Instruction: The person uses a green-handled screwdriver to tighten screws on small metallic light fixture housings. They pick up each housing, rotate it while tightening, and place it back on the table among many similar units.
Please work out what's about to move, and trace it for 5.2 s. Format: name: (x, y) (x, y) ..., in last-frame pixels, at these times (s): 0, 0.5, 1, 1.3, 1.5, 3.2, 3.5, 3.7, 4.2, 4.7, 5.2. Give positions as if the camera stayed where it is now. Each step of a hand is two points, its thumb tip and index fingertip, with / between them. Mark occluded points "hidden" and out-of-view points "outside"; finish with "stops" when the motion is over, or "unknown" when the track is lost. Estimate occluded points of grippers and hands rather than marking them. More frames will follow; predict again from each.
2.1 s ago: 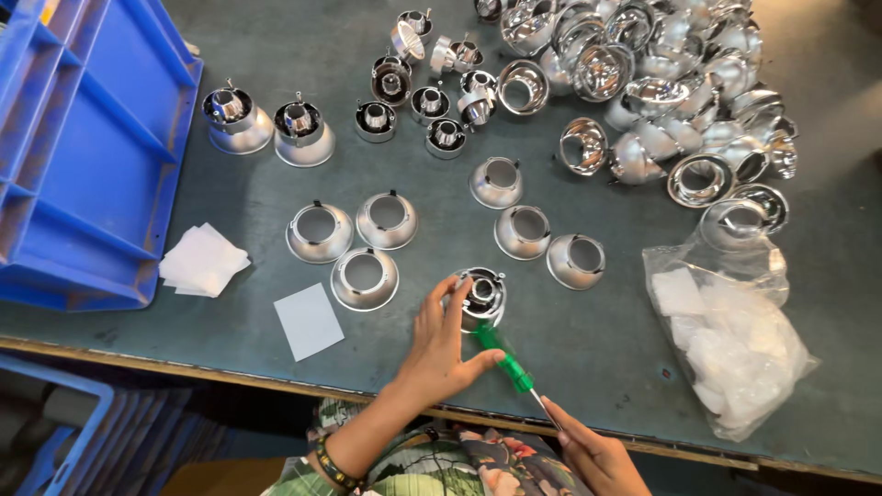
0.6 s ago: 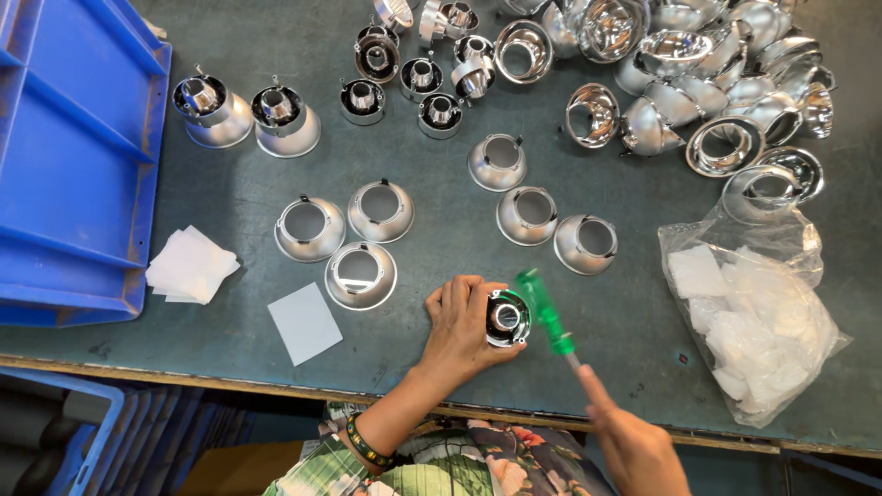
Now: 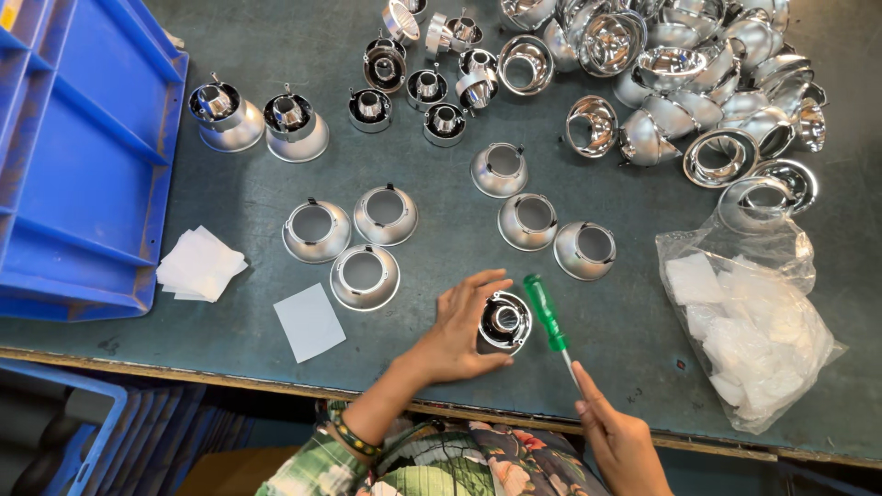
green-handled screwdriver: (557, 339) (534, 340) (590, 275) (580, 260) (577, 259) (559, 279) (560, 280) (560, 280) (561, 281) (556, 257) (624, 246)
assembled silver light housing: (503, 321) (498, 312) (495, 296) (330, 147) (307, 113) (256, 10) stops
silver reflector cone: (317, 230) (317, 230) (317, 230) (317, 230) (317, 230) (317, 230) (317, 230) (317, 230) (317, 230) (317, 230) (371, 225)
round chrome lamp insert: (452, 33) (452, 33) (452, 33) (452, 33) (452, 33) (452, 33) (452, 33) (452, 33) (435, 82) (409, 86) (409, 86)
left hand: (509, 365)/(507, 285) (524, 346)/(473, 266) (511, 319)/(484, 258) (334, 138)/(294, 114) (321, 126)/(280, 94) (428, 52)/outside (442, 14)/outside outside (443, 80)/(439, 67) (364, 170)/(357, 122) (412, 252)/(397, 202)
right hand: (580, 409)/(580, 366) (586, 408)/(585, 372) (590, 345)/(587, 314) (578, 322)/(580, 293) (576, 320)/(578, 291) (548, 320)/(558, 294) unknown

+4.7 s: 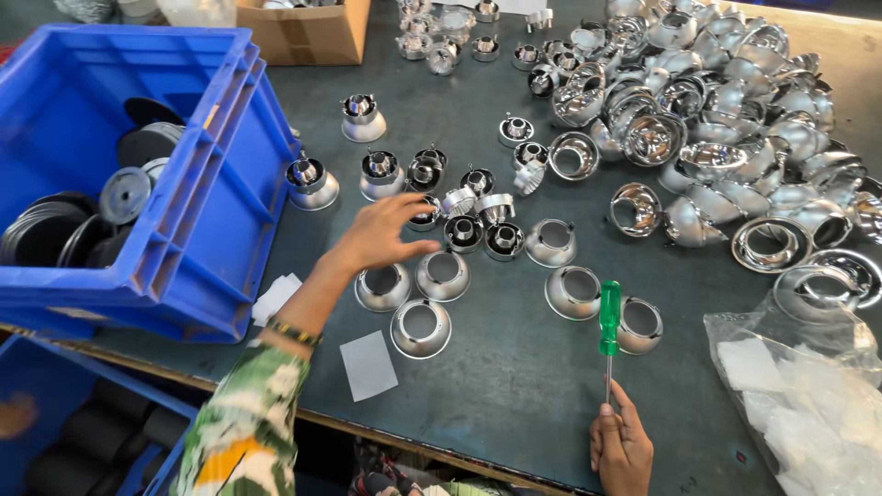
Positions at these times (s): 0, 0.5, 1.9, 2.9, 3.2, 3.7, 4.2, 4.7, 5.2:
green-handled screwdriver: (609, 346) (681, 342) (591, 356) (585, 317) (573, 358) (567, 361) (568, 365) (572, 367) (636, 428)
silver reflector cone: (420, 328) (420, 328) (420, 328) (494, 385) (502, 383) (501, 383) (500, 388) (499, 393) (523, 385)
silver reflector cone: (382, 285) (435, 302) (454, 313) stops
round chrome lamp insert: (463, 233) (463, 233) (484, 370) (487, 396) (500, 380) (498, 379) (500, 382) (500, 386) (521, 382)
left hand: (434, 252)/(431, 211) (470, 329)/(459, 281) (498, 402)/(492, 345) (505, 433)/(485, 357) (517, 418)/(502, 348) (523, 434)/(498, 340) (511, 429)/(521, 361) (509, 426)/(516, 368) (549, 429)/(519, 344)
right hand: (603, 406)/(605, 379) (670, 405)/(675, 379) (572, 424)/(572, 415) (572, 376)/(566, 372) (562, 421)/(559, 417) (551, 424)/(550, 418) (551, 430)/(549, 421) (556, 433)/(551, 420) (612, 492)/(622, 451)

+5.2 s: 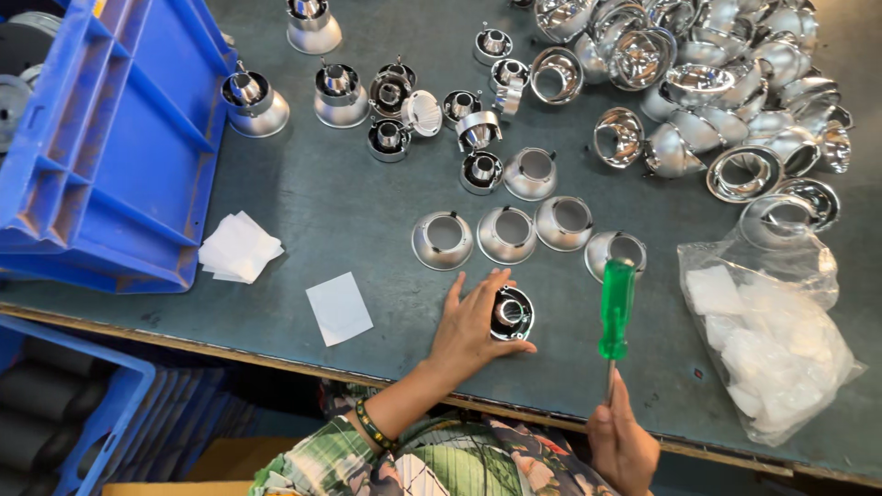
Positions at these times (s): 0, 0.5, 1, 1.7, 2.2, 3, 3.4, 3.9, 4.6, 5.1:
green-handled screwdriver: (612, 347) (565, 362) (539, 332) (545, 360) (564, 339) (564, 342) (580, 360) (589, 409) (573, 376) (533, 339)
silver reflector cone: (507, 314) (502, 316) (502, 323) (497, 321) (495, 319) (490, 318) (500, 319) (504, 320) (502, 318) (502, 311)
round chrome lamp insert: (509, 311) (505, 313) (505, 321) (501, 317) (499, 316) (489, 312) (503, 314) (507, 315) (505, 312) (505, 306)
left hand: (534, 353)/(504, 275) (507, 349)/(505, 270) (523, 357)/(491, 275) (518, 355)/(489, 289) (514, 353)/(485, 286) (494, 345)/(494, 273) (514, 355)/(496, 281) (516, 356)/(500, 284) (515, 350)/(500, 281) (514, 346)/(498, 283)
right hand: (588, 404)/(598, 368) (588, 429)/(584, 395) (563, 394)/(557, 359) (574, 415)/(576, 382) (586, 406)/(588, 365) (583, 409)/(586, 372) (599, 429)/(603, 393) (594, 465)/(591, 422) (587, 433)/(590, 401) (575, 399)/(564, 355)

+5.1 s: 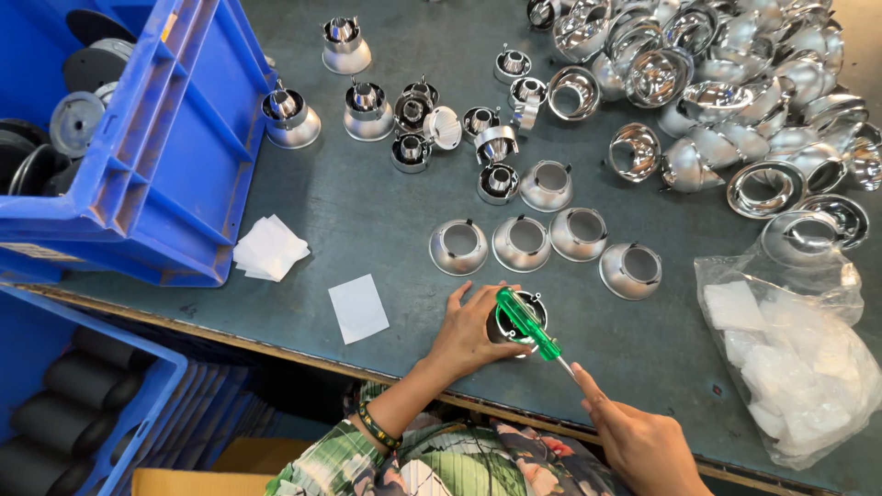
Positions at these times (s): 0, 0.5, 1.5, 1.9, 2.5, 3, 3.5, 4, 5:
green-handled screwdriver: (547, 349) (621, 299) (580, 320) (575, 324) (572, 315) (578, 314) (560, 264) (506, 237) (523, 280)
silver reflector cone: (517, 318) (509, 305) (329, 87) stops
silver reflector cone: (458, 247) (458, 247) (458, 247) (458, 247) (458, 247) (458, 247) (458, 247) (480, 290) (468, 319)
round chrome lamp insert: (520, 313) (498, 290) (321, 68) stops
round chrome lamp insert: (495, 143) (495, 143) (495, 143) (495, 143) (490, 139) (509, 219) (419, 262) (441, 288) (442, 274)
left hand: (528, 354)/(513, 291) (515, 326)/(498, 264) (332, 77)/(307, 45) (431, 99)/(424, 64) (487, 149)/(486, 117) (488, 206)/(502, 194) (421, 279)/(415, 235) (455, 305)/(442, 271) (433, 291)/(442, 250)
right hand: (590, 411)/(578, 366) (606, 346)/(609, 315) (576, 369)/(585, 344) (568, 381)/(577, 354) (563, 374)/(575, 346) (569, 372)/(581, 343) (551, 317)/(543, 321) (516, 287)/(507, 277) (522, 333)/(510, 332)

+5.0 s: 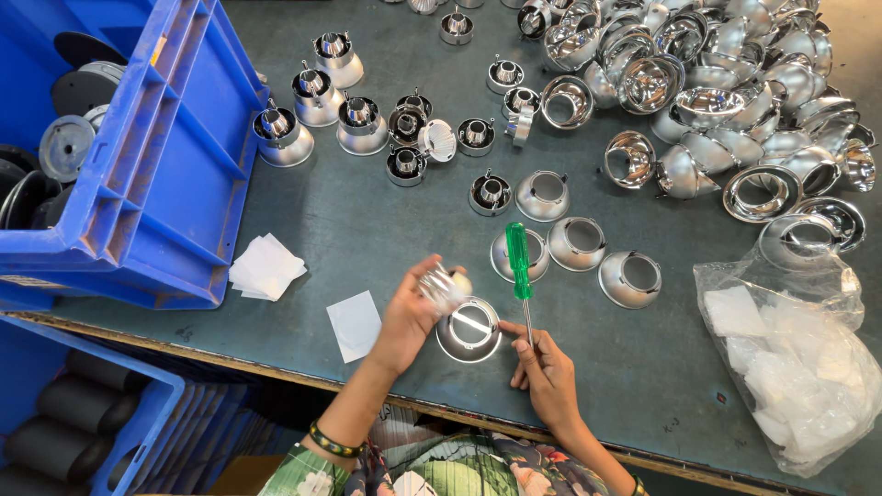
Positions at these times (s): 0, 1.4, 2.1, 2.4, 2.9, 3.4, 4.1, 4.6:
green-handled screwdriver: (522, 288) (526, 289) (529, 292) (528, 295) (529, 294) (548, 361) (534, 361) (564, 378)
silver reflector cone: (469, 329) (480, 326) (483, 331) (482, 332) (485, 334) (494, 330) (486, 329) (476, 325)
round chrome lamp insert: (442, 289) (476, 318) (480, 323) (478, 325) (481, 327) (491, 327) (484, 325) (473, 316)
left hand: (433, 304)/(440, 261) (494, 360)/(484, 285) (496, 352)/(491, 299) (494, 357)/(493, 304) (493, 356)/(492, 306) (521, 367)/(482, 284) (515, 365)/(477, 283) (485, 346)/(475, 284)
right hand: (523, 342)/(511, 341) (525, 341)/(515, 339) (528, 345)/(518, 341) (529, 348)/(520, 349) (529, 349)/(521, 345) (578, 418)/(578, 385) (554, 411)/(555, 372) (595, 435)/(588, 398)

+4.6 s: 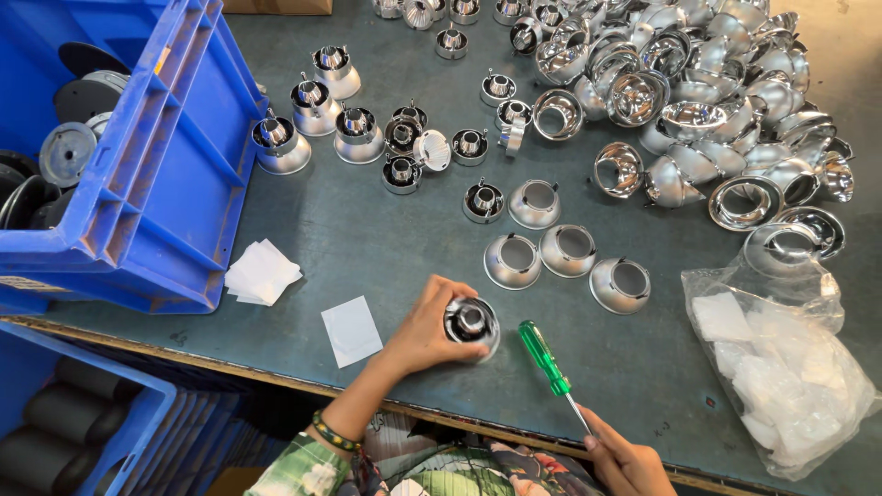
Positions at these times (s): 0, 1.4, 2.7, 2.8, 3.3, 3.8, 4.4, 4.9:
green-handled screwdriver: (558, 384) (572, 366) (556, 362) (545, 378) (555, 365) (553, 340) (554, 348) (582, 324)
silver reflector cone: (471, 331) (501, 333) (493, 331) (492, 331) (491, 329) (489, 333) (490, 332) (358, 199)
round chrome lamp insert: (469, 321) (503, 329) (494, 326) (491, 327) (492, 325) (491, 328) (492, 326) (346, 184)
left hand: (480, 351)/(470, 289) (523, 371)/(484, 309) (524, 365)/(488, 298) (523, 367)/(487, 299) (521, 366)/(485, 297) (505, 367)/(467, 283) (504, 363)/(485, 293) (372, 198)/(335, 166)
right hand: (590, 441)/(582, 404) (587, 427)/(588, 391) (575, 425)/(579, 388) (571, 435)/(570, 396) (566, 431)/(573, 390) (590, 409)/(585, 368) (580, 410)/(577, 375) (583, 386)/(578, 357)

